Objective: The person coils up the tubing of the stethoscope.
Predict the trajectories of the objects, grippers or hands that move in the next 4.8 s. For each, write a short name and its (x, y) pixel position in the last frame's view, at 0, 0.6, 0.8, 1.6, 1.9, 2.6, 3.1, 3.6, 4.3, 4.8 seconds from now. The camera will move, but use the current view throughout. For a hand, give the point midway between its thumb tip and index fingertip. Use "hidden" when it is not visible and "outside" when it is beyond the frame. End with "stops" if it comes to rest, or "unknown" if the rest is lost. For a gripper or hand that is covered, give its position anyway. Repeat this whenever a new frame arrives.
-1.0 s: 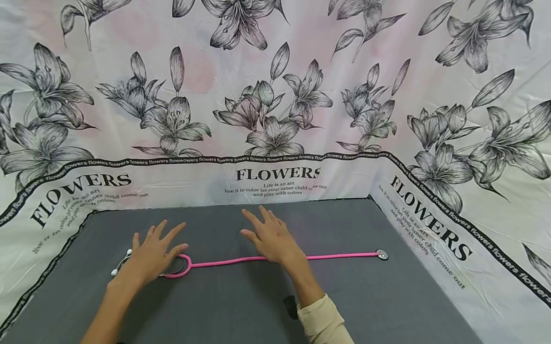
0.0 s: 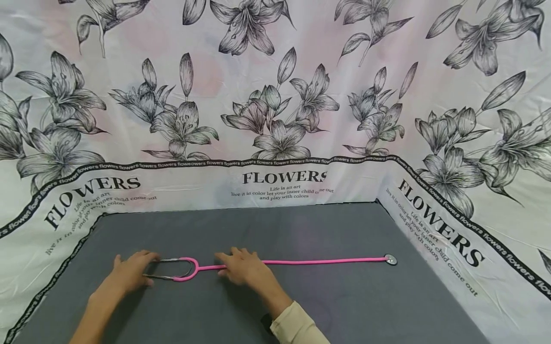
pink stethoscope: (262, 262) (262, 265) (258, 257) (292, 175) (298, 167) (295, 172) (289, 193) (275, 193) (268, 205) (276, 205)
left hand: (163, 269) (163, 269) (164, 263) (235, 195) (246, 187) (245, 187) (247, 189) (254, 198) (270, 204) (269, 209)
right hand: (222, 263) (240, 266) (247, 253) (306, 175) (319, 170) (320, 182) (314, 194) (284, 198) (274, 193) (287, 195)

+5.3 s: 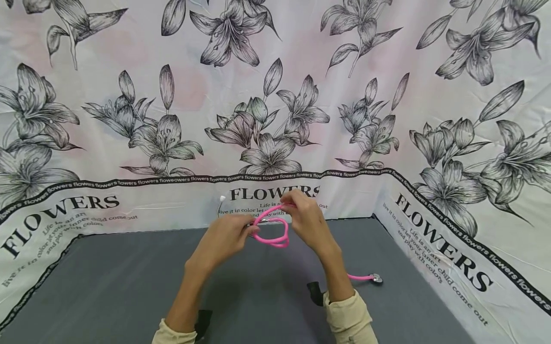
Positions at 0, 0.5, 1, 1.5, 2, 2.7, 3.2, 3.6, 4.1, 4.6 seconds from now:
pink stethoscope: (270, 225) (270, 225) (270, 222) (263, 214) (255, 209) (246, 208) (261, 218) (266, 223) (273, 227) (272, 229)
left hand: (262, 231) (263, 230) (261, 226) (256, 216) (249, 207) (240, 203) (257, 215) (264, 223) (267, 234) (267, 231)
right hand: (285, 206) (282, 208) (273, 220) (262, 228) (256, 235) (252, 242) (269, 214) (274, 212) (281, 209) (279, 211)

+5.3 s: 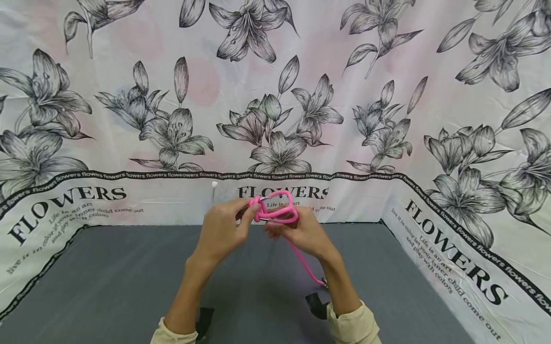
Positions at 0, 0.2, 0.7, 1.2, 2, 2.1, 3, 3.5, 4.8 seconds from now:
pink stethoscope: (269, 209) (267, 207) (257, 199) (255, 200) (266, 212) (269, 217) (277, 226) (284, 237) (261, 200)
left hand: (263, 210) (261, 209) (250, 202) (248, 202) (263, 218) (266, 218) (273, 234) (280, 238) (258, 207)
right hand: (270, 224) (268, 224) (259, 234) (258, 243) (277, 216) (280, 213) (286, 215) (291, 216) (264, 227)

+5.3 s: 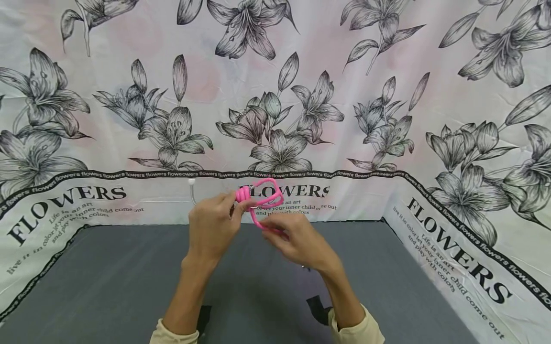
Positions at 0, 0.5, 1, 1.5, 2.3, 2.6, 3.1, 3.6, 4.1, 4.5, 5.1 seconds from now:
pink stethoscope: (254, 197) (269, 213) (279, 224) (280, 229) (279, 221) (271, 209) (269, 204) (257, 195) (253, 191) (268, 200) (267, 200)
left hand: (250, 209) (262, 219) (275, 233) (276, 236) (276, 230) (267, 218) (265, 214) (254, 208) (250, 204) (266, 209) (264, 211)
right hand: (263, 233) (285, 210) (293, 210) (292, 216) (290, 212) (277, 217) (271, 222) (262, 231) (263, 215) (286, 198) (283, 198)

